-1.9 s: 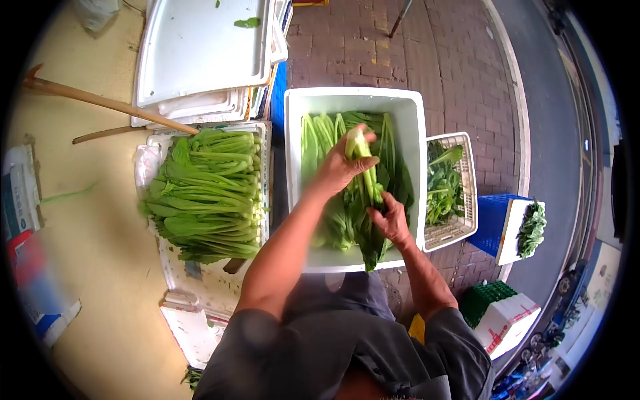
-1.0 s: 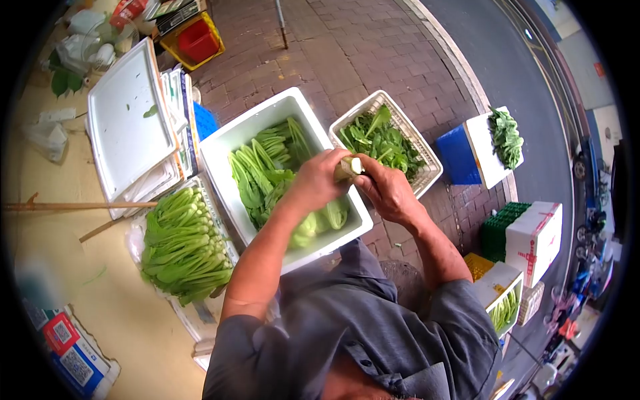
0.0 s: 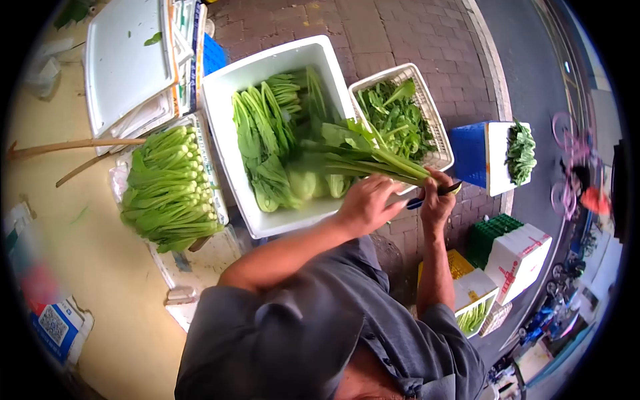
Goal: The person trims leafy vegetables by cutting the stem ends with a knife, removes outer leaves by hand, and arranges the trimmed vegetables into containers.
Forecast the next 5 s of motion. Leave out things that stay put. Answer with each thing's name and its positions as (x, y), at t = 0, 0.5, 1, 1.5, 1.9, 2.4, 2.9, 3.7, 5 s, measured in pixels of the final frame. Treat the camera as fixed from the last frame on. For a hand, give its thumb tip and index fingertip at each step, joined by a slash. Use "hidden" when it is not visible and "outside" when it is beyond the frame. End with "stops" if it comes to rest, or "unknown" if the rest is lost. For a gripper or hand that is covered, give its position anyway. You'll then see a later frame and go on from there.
small knife with blue handle: (430, 197) (394, 215) (435, 199) (424, 200) (423, 191) (434, 190) (433, 192) (424, 169) (387, 179)
large leafy green stalk: (365, 160) (329, 135) (376, 98) (389, 94) (378, 91) (352, 110) (356, 114) (367, 119) (150, 229)
single long-stemmed outer leaf: hidden hidden hidden (423, 131) (441, 126) (444, 133) (432, 131) hidden hidden
left hand: (403, 207)/(400, 183) (357, 152)/(357, 150) (405, 122)/(397, 118) (420, 130)/(414, 124) (418, 134)/(416, 137) (383, 122)/(379, 123) (374, 118)/(374, 121) (384, 121)/(384, 125) (170, 216)/(176, 217)
right hand: (426, 179)/(430, 172) (403, 193)/(393, 187) (460, 171)/(436, 168) (436, 163)/(428, 165) (442, 159)/(432, 161) (447, 157)/(441, 157) (450, 153)/(436, 161) (419, 175)/(432, 148) (393, 141)/(380, 147)

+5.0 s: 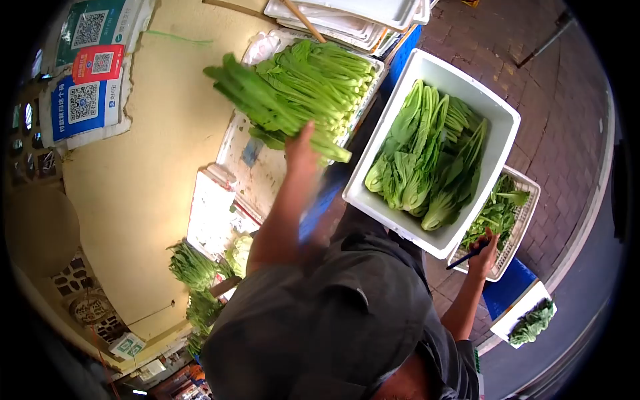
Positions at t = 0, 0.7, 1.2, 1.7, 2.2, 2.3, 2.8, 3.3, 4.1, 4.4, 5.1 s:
small knife with blue handle: (471, 253) (450, 172) (445, 176) (438, 181) (477, 276) (482, 284) (516, 267) (509, 322) (458, 282) (459, 258) hidden
large leafy green stalk: (278, 112) (282, 131) (282, 131) (282, 131) hidden hidden hidden hidden hidden hidden hidden
leafy green stalk: hidden (464, 160) (458, 157) (442, 156) (460, 187) (476, 195) (504, 250) (530, 268) (325, 89) (287, 130) (287, 120)
left hand: (313, 122)/(310, 125) (292, 150)/(284, 145) (354, 166)/(355, 162) (456, 130)/(450, 130) (472, 140)/(472, 131) (488, 165)/(488, 156) (511, 258)/(522, 251) (536, 281)/(542, 270) (364, 98)/(374, 86) (318, 135)/(325, 119) (340, 162)/(341, 151)
right hand: (499, 234)/(487, 229) (448, 154)/(452, 156) (460, 157)/(464, 162) (434, 181)/(444, 181) (503, 244)/(500, 238) (505, 248)/(505, 239) (514, 274)/(523, 256) (538, 296)/(540, 281) (481, 262)/(475, 265) (480, 225)/(473, 231) (421, 121)/(438, 131)

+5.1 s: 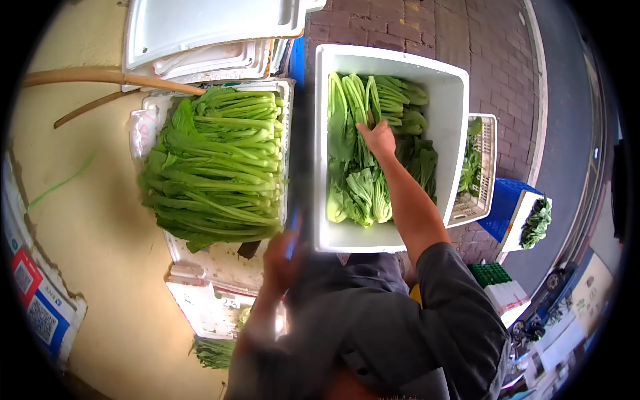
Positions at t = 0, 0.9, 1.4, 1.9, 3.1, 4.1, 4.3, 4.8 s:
small knife with blue handle: hidden (400, 161) (411, 192) (422, 161) (525, 262) (497, 254) (488, 252) (441, 251)
bunch of leafy greens: (358, 120) (366, 117) (391, 132) (393, 127) (393, 127) hidden hidden hidden
slender leafy green stalk: hidden hidden hidden (415, 143) (505, 250) (465, 208) (426, 220) (164, 260)
left hand: (303, 245)/(296, 232) (326, 236)/(321, 225) (340, 234)/(335, 222) (339, 230)/(334, 219) (512, 250)/(524, 237) (448, 162)/(446, 143) (363, 184)/(383, 147) (130, 251)/(119, 212)
right hand: (357, 127)/(379, 125) (377, 131)/(384, 125) (398, 153)/(411, 157) (417, 125)/(423, 130) (524, 274)/(531, 242) (519, 229)/(509, 224) (502, 227)/(495, 223) (440, 221)/(432, 214)

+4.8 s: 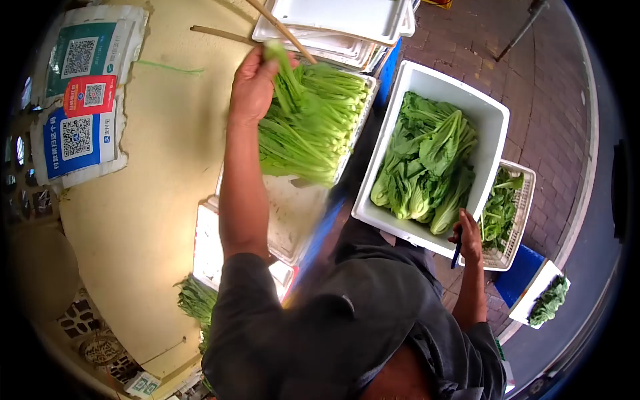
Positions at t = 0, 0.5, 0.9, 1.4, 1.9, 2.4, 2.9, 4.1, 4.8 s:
small knife with blue handle: (458, 245) (441, 213) (448, 184) (455, 149) (492, 229) (510, 209) (503, 221) (461, 223) (449, 142)
slender leafy green stalk: (286, 85) (294, 138) hidden hidden hidden hidden hidden hidden hidden
leafy green stalk: (447, 143) (447, 143) (442, 135) (444, 131) (448, 146) (477, 191) (480, 205) (310, 98) (331, 81)
left hand: (278, 64)/(285, 48) (321, 139)/(322, 123) (308, 132)/(301, 115) (398, 123)/(394, 106) (448, 110)/(447, 107) (488, 199)/(493, 184) (489, 219)/(495, 209) (336, 113)/(343, 93) (339, 100)/(334, 81)
right hand: (463, 211)/(458, 210) (438, 177)/(436, 181) (449, 133)/(457, 142) (447, 146)/(455, 144) (512, 193)/(503, 188) (509, 220)/(515, 200) (505, 226)/(509, 207) (477, 201)/(464, 201) (442, 142)/(453, 151)

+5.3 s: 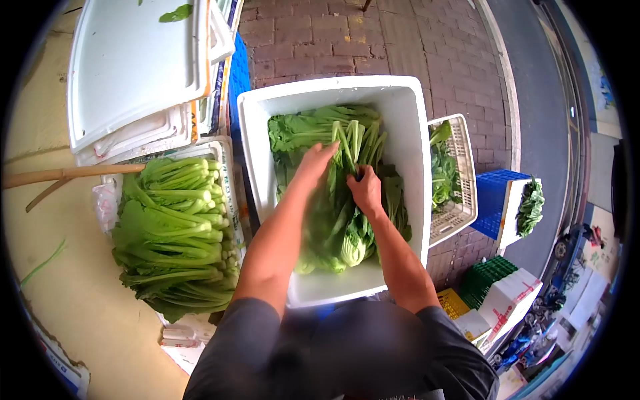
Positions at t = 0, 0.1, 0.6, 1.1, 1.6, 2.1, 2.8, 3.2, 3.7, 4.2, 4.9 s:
small knife with blue handle: (359, 174) (357, 179) (393, 224) (472, 280) (499, 303) (513, 290) (522, 285) (519, 282) (516, 289) (506, 294) (516, 301)
handful of thick-stemmed greens: (345, 170) (345, 170) (362, 201) (418, 275) (457, 293) (475, 292) (477, 310) (474, 309) (476, 308) (476, 310) (476, 295)
left hand: (335, 147)/(325, 147) (343, 147)/(337, 151) (383, 197)/(370, 172) (446, 272)/(425, 242) (476, 289)/(469, 263) (487, 297)/(485, 268) (490, 307)/(495, 279) (485, 304)/(489, 285) (488, 304)/(489, 283) (487, 305)/(490, 286) (489, 290)/(494, 283)
right hand: (349, 176)/(360, 169) (349, 181)/(359, 172) (382, 235)/(395, 205) (466, 291)/(484, 258) (495, 311)/(508, 289) (513, 293)/(517, 277) (518, 293)/(518, 277) (517, 288)/(514, 275) (520, 299)/(515, 279) (524, 267)/(509, 262) (518, 307)/(516, 289)

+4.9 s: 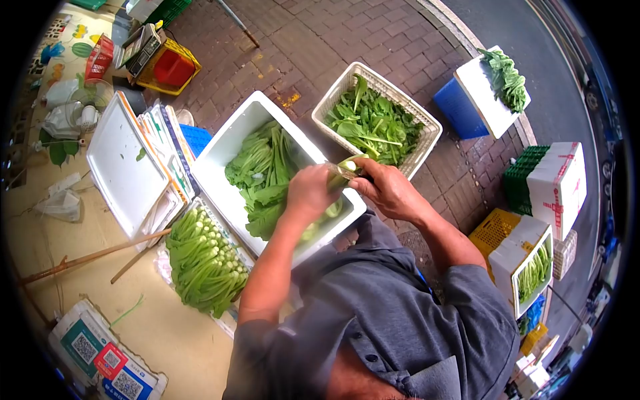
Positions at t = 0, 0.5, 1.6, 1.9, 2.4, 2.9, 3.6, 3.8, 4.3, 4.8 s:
small knife with blue handle: (356, 177) (398, 200) (329, 210) (310, 218) (307, 228) (291, 233) (191, 229) (190, 229) (200, 223) (193, 233)
handful of thick-stemmed greens: (305, 195) (304, 194) (189, 267) (184, 271) hidden hidden hidden hidden hidden hidden
left hand: (341, 185)/(331, 176) (337, 191)/(332, 172) (200, 252)/(187, 241) (199, 255)/(189, 248) (185, 243)/(184, 237) (184, 239)/(182, 231) (188, 239)/(183, 231) (189, 239)/(184, 231) (183, 241)/(174, 233) (179, 248)/(177, 245)
right hand: (352, 182)/(353, 167) (368, 160)/(358, 156) (318, 184)/(316, 193) (294, 194)/(297, 202) (289, 204)/(294, 210) (269, 214)/(275, 216) (191, 231)/(189, 226) (191, 231)/(190, 226) (188, 222)/(192, 218) (193, 239)/(196, 233)

